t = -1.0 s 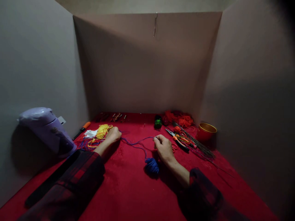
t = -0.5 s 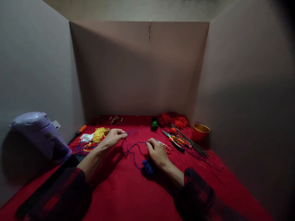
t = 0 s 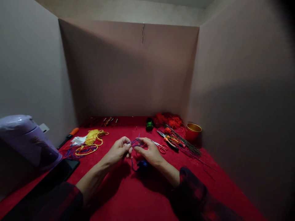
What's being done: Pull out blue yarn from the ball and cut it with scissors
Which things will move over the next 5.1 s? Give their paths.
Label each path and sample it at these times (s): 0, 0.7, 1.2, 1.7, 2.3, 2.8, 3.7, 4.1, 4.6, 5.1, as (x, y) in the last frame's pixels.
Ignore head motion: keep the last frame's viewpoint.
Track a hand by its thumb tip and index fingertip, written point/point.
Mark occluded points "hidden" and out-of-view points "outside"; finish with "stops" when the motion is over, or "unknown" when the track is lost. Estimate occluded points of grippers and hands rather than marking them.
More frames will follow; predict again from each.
small red-handled scissors: (160, 147) (160, 147) (160, 147) (160, 147) (155, 146) (148, 145) (141, 155) (143, 153) stops
left hand: (135, 144)/(131, 145) (135, 146)/(134, 152) (133, 145)/(131, 151) (132, 144)/(129, 150) (131, 144)/(129, 149) (131, 143)/(128, 148) (132, 143)/(130, 149) (133, 144)/(130, 151) stops
right hand: (134, 148)/(135, 141) (139, 143)/(139, 143) (140, 143)/(140, 144) (159, 129)/(156, 128) (162, 147)/(159, 146) (147, 149)/(149, 146) (144, 150)/(141, 157) (147, 146)/(141, 154) (150, 145)/(142, 152) (149, 146)/(143, 152)

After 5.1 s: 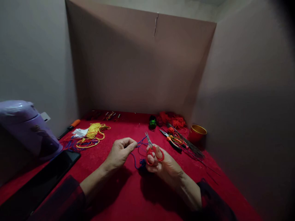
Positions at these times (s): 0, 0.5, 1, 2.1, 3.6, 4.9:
blue yarn strand: (140, 143) (137, 142) (139, 142) (139, 145) (125, 116) (100, 88)
small red-handled scissors: (153, 150) (166, 147) (166, 145) (166, 145) (166, 145) hidden
left hand: (139, 143)/(136, 149) (136, 139)/(132, 145) (138, 141)/(133, 149) (138, 144)/(137, 146) (116, 89)/(117, 90) (93, 51)/(95, 52)
right hand: (156, 144)/(148, 150) (168, 147)/(165, 146) (141, 142)/(141, 142) (143, 142)/(145, 147) (133, 134)/(133, 137) (147, 143)/(145, 140)

